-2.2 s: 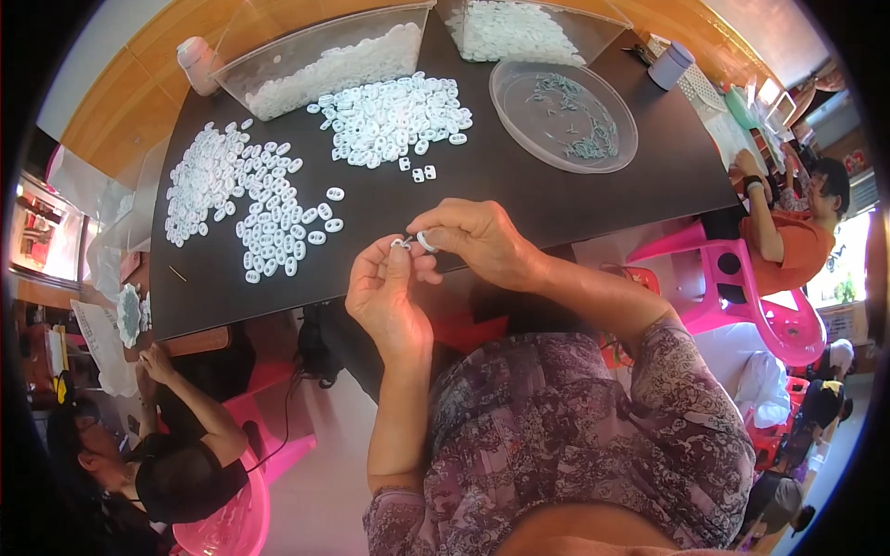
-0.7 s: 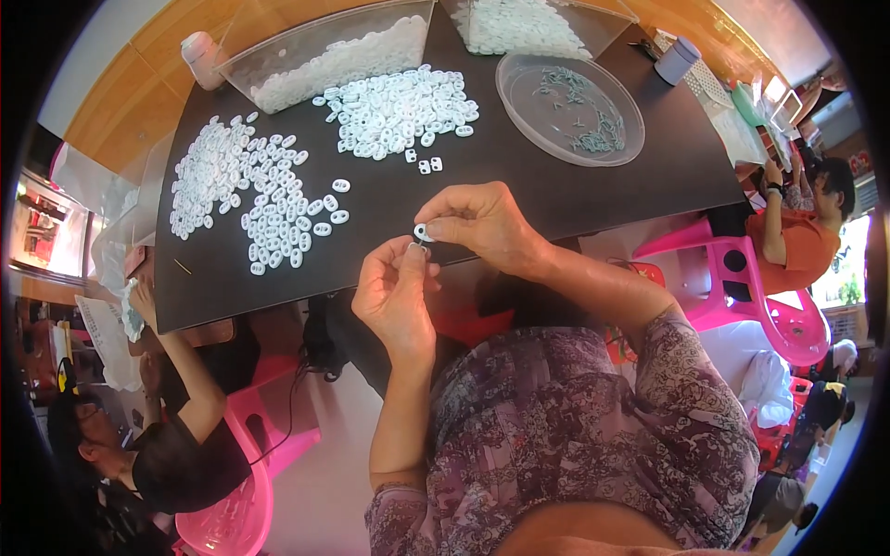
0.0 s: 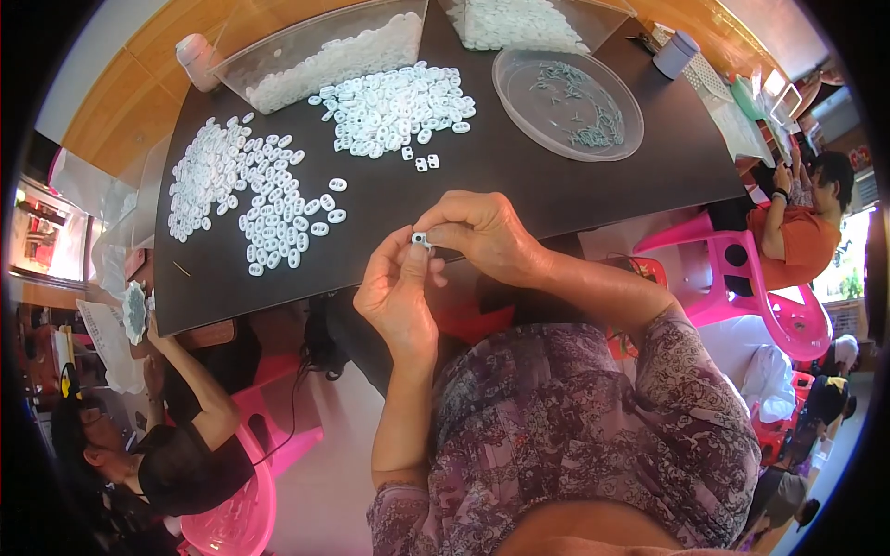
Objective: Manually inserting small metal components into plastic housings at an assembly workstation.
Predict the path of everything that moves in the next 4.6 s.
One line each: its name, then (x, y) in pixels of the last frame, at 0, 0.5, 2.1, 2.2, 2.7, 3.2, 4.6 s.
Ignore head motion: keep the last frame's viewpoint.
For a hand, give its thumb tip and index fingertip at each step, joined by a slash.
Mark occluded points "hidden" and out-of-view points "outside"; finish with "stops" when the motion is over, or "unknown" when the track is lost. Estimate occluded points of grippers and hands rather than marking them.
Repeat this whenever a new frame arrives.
small white plastic insert with metal pin: (417, 243) (415, 241) (420, 255) (423, 255) (429, 258) (432, 261) hidden
white oval plastic housing: (421, 239) (421, 239) (424, 255) (427, 255) (432, 258) (435, 261) hidden
left hand: (420, 244)/(411, 228) (411, 241)/(407, 230) (408, 264)/(406, 249) (411, 265)/(409, 250) (418, 267)/(418, 249) (417, 273)/(418, 255) (431, 172)/(437, 171)
right hand: (432, 233)/(425, 233) (439, 251)/(423, 229) (434, 267)/(428, 243) (437, 265)/(431, 243) (442, 265)/(439, 243) (442, 268)/(440, 247) outside

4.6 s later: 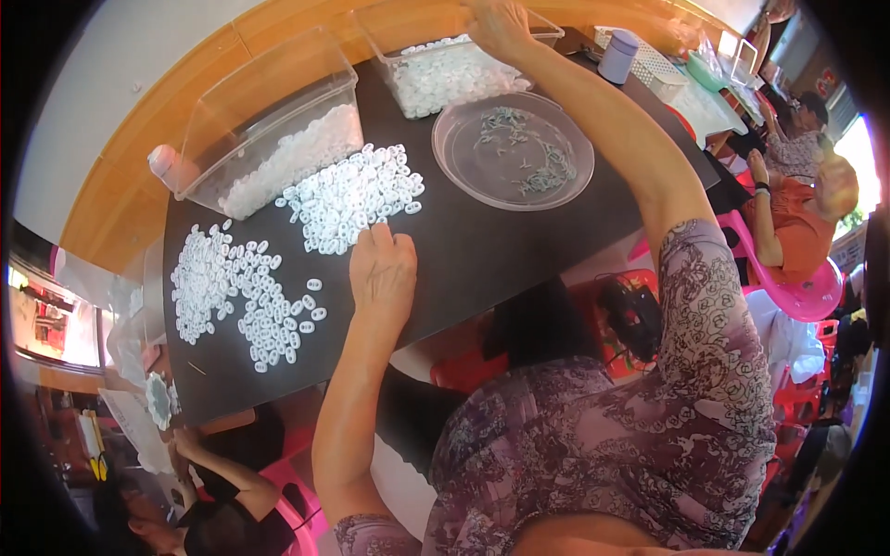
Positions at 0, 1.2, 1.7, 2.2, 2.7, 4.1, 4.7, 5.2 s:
small white plastic insert: hidden (396, 310) (396, 311) (393, 328) (405, 340) (404, 352) (395, 351) (390, 344)
left hand: (392, 258)/(396, 256) (391, 306)/(389, 297) (398, 306)/(390, 294) (400, 326)/(389, 306) (413, 337)/(390, 314) (413, 348)/(392, 325) (401, 347)/(378, 324) (397, 340)/(382, 320)
right hand: (470, 22)/(466, 16) (474, 152)/(478, 151) (437, 263)/(431, 255) (421, 315)/(415, 307) (422, 331)/(417, 319) (421, 342)/(414, 331) (414, 340)/(411, 334) (411, 311)/(406, 306)

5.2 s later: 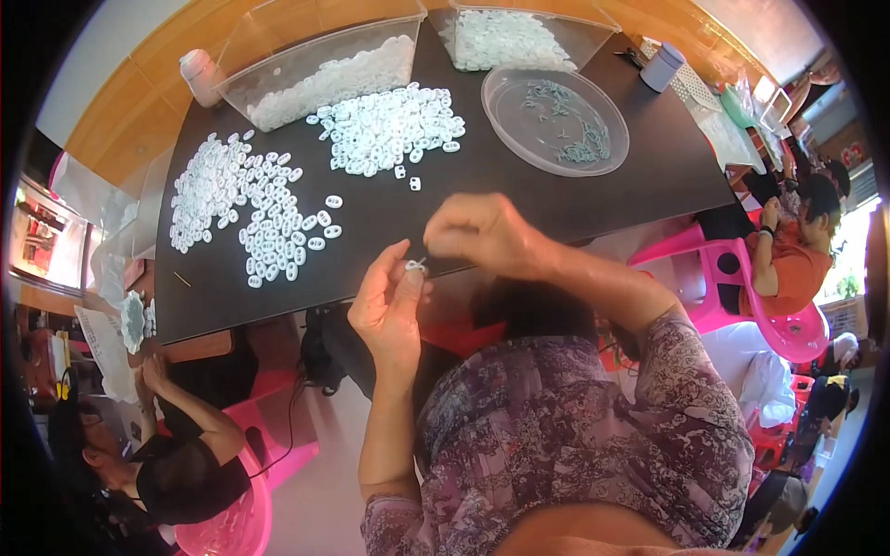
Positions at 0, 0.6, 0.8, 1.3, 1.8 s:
small metal pin: (423, 260) (407, 250) (408, 250) (412, 246) (419, 243)
white oval plastic housing: (416, 154) (426, 166) (429, 169) (422, 214) (430, 232)
left hand: (417, 268)/(405, 245) (403, 259)/(399, 242) (403, 258)/(399, 243) (407, 254)/(403, 241) (411, 249)/(411, 242)
right hand: (438, 241)/(434, 235) (445, 163)/(436, 161) (443, 169)/(437, 168) (427, 217)/(421, 210) (440, 232)/(431, 227)

